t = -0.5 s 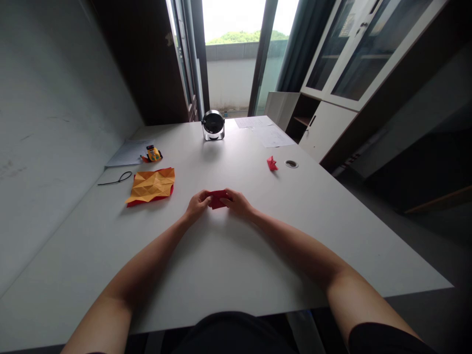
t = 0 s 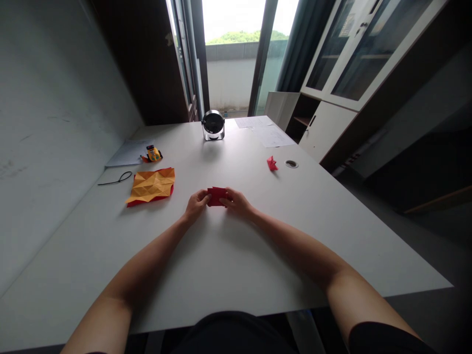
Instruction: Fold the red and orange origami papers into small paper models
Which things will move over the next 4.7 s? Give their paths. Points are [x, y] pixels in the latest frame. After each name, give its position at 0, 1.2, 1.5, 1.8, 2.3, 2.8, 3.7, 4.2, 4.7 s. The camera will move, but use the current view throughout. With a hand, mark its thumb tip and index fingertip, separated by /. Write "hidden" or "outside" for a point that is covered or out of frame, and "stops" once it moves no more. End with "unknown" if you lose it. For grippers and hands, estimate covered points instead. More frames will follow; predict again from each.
dark red folded origami paper: [218, 197] [217, 200] [216, 198] [215, 198] [217, 203] [220, 205] [219, 203] [219, 205] [221, 206]

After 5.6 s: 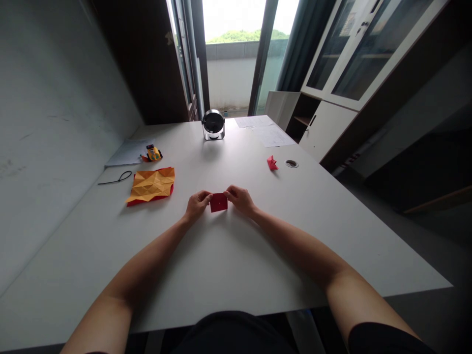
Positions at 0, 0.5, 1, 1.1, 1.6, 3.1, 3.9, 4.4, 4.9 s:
right hand: [226, 193]/[227, 197] [227, 191]/[228, 193] [225, 193]/[224, 195] [225, 193]/[224, 194] [222, 197]/[219, 192] [223, 201]/[216, 201] [223, 193]/[225, 203] [225, 191]/[227, 202] [221, 198]/[220, 199]

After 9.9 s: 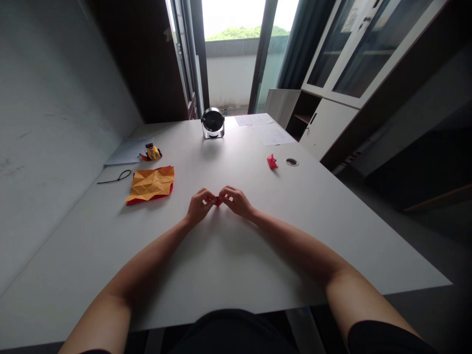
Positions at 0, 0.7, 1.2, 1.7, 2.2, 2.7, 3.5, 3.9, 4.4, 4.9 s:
dark red folded origami paper: [218, 201] [216, 199] [213, 192] [212, 193] [217, 196] [215, 198] stops
left hand: [215, 199]/[216, 201] [209, 195]/[210, 195] [200, 188]/[200, 189] [201, 188]/[200, 189] [208, 193]/[208, 192] [216, 199]/[216, 201] [215, 197]/[216, 201] [214, 196]/[214, 202] [207, 190]/[207, 201] [201, 187]/[201, 199]

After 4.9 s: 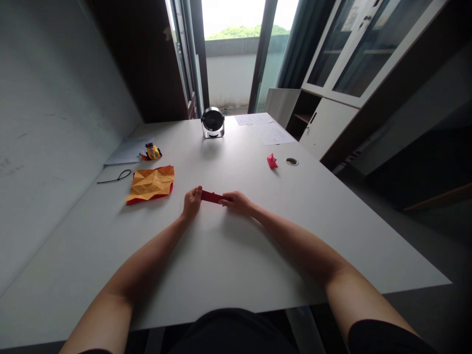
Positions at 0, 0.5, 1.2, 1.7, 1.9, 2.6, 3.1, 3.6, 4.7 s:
dark red folded origami paper: [212, 198] [212, 193] [268, 164] [270, 162] [270, 163] [264, 164] stops
orange origami paper: [151, 183] [151, 183] [151, 183] [151, 183] [151, 183] [150, 183] [197, 180] [219, 192] [221, 196]
left hand: [201, 186]/[201, 198] [196, 185]/[200, 197] [200, 187]/[203, 196] [201, 188]/[204, 196] [198, 187]/[200, 194] [164, 187]/[167, 178] [201, 192]/[209, 191] [217, 206]/[221, 205] [214, 202]/[212, 185]
right hand: [220, 202]/[223, 206] [225, 194]/[228, 198] [273, 170]/[274, 172] [276, 169]/[275, 174] [283, 168]/[278, 173] [279, 165]/[278, 172] [270, 166]/[270, 174] [251, 172]/[252, 179] [223, 204]/[221, 186]

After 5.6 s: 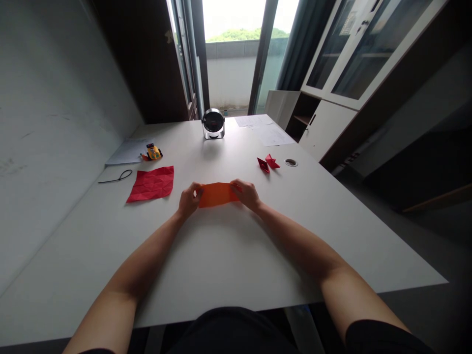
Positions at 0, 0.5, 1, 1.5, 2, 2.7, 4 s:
left hand: [203, 190]/[204, 188] [206, 192]/[205, 182] [217, 204]/[218, 194] [216, 203]/[213, 190] [218, 209]/[221, 195] unknown
right hand: [232, 186]/[229, 186] [232, 189]/[229, 181] [229, 192]/[223, 186] [220, 204]/[218, 191] [224, 198]/[225, 185] [234, 186]/[235, 182] [221, 205]/[214, 197]

